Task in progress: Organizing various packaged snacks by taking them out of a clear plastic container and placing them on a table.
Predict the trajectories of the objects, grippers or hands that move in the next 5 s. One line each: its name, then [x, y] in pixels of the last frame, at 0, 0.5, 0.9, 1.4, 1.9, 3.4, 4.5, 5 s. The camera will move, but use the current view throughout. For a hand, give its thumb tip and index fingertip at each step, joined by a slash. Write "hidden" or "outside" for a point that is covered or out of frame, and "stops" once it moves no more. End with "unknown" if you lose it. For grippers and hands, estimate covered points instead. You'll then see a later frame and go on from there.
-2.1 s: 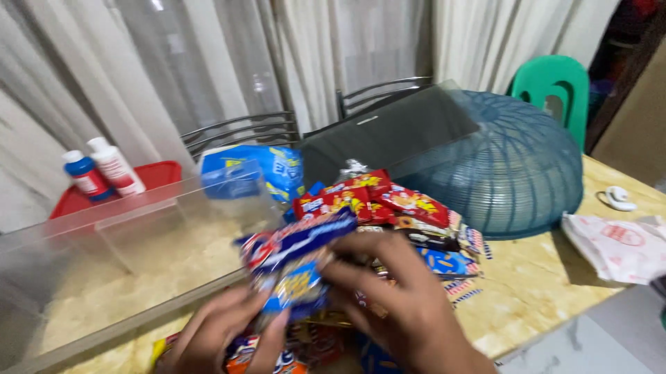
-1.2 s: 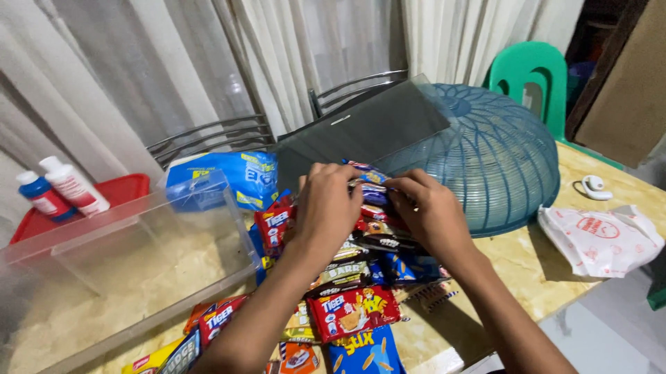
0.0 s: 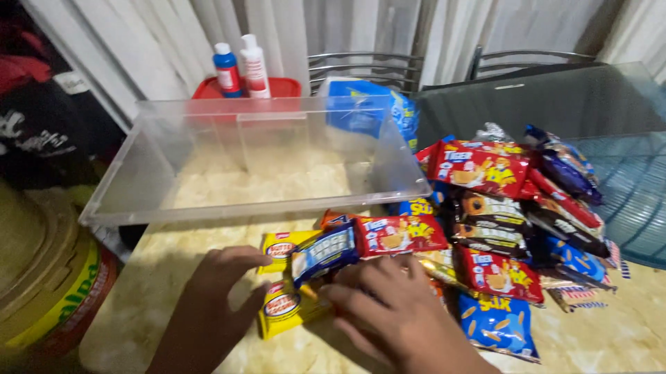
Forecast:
yellow Butter Coconut packet: [288, 306] [269, 320] [273, 310] [404, 200] [550, 126] outside stops
blue Fudgee Barr packet: [325, 252] [325, 252] [325, 252] [325, 252] [325, 252] [325, 252] [314, 260] [278, 257]
left hand: [267, 294]/[264, 260] [259, 350]/[257, 300] [249, 346]/[245, 284] [377, 234]/[383, 164] [534, 155]/[570, 89] [517, 122]/[525, 93] [296, 290]/[286, 244] [261, 282]/[260, 238]
right hand: [341, 321]/[334, 288] [278, 346]/[267, 303] [283, 347]/[276, 282] [426, 241]/[450, 161] [583, 162]/[641, 91] [554, 149]/[563, 108] [316, 275]/[304, 238] [297, 275]/[283, 236]

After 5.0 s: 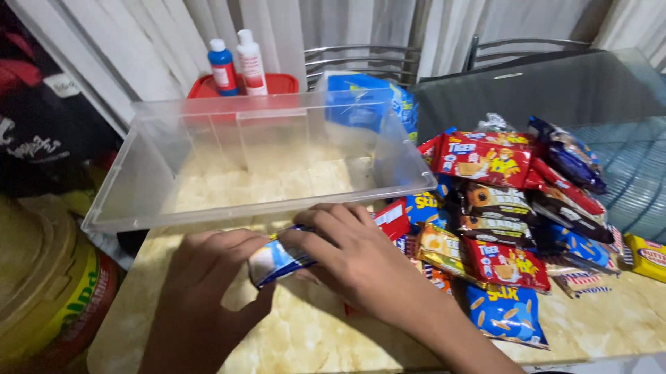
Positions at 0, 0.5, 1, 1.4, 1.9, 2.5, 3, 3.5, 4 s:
blue Fudgee Barr packet: [281, 258] [367, 226] [597, 206] [653, 225] [641, 235] [626, 248] stops
yellow Butter Coconut packet: [293, 239] [293, 239] [293, 239] [293, 239] [293, 239] [293, 239] [293, 239] [271, 249] [246, 268]
left hand: [267, 285]/[264, 241] [364, 251]/[374, 201] [605, 224]/[636, 182] [658, 235]/outside [644, 229]/[640, 227] [584, 217]/[595, 187] [320, 257]/[318, 230] [259, 280]/[256, 231] [229, 298]/[218, 249]
right hand: [303, 277]/[287, 238] [411, 257]/[406, 208] [648, 236]/outside outside [656, 252]/outside [626, 232]/[634, 196] [389, 265]/[380, 225] [289, 262]/[281, 233] [271, 285]/[260, 245]

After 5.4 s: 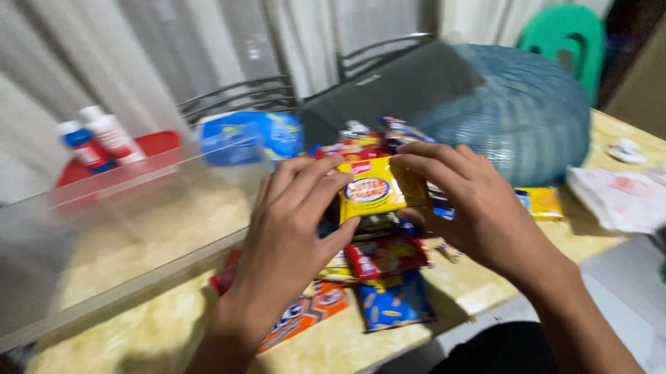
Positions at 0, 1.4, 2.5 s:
yellow Butter Coconut packet: [375, 187] [485, 181] [416, 209]
left hand: [353, 223]/[347, 177] [466, 192]/[461, 159] outside
right hand: [410, 213]/[399, 159] [507, 214]/[499, 172] [210, 202]/[190, 178]

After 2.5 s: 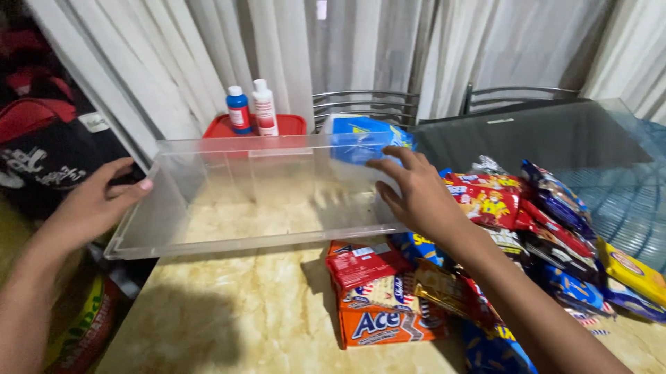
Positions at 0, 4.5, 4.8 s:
clear plastic container: [271, 195] [263, 216] [263, 216]
right hand: [377, 189]/[369, 162] [477, 151]/[477, 120] [515, 204]/[518, 156]

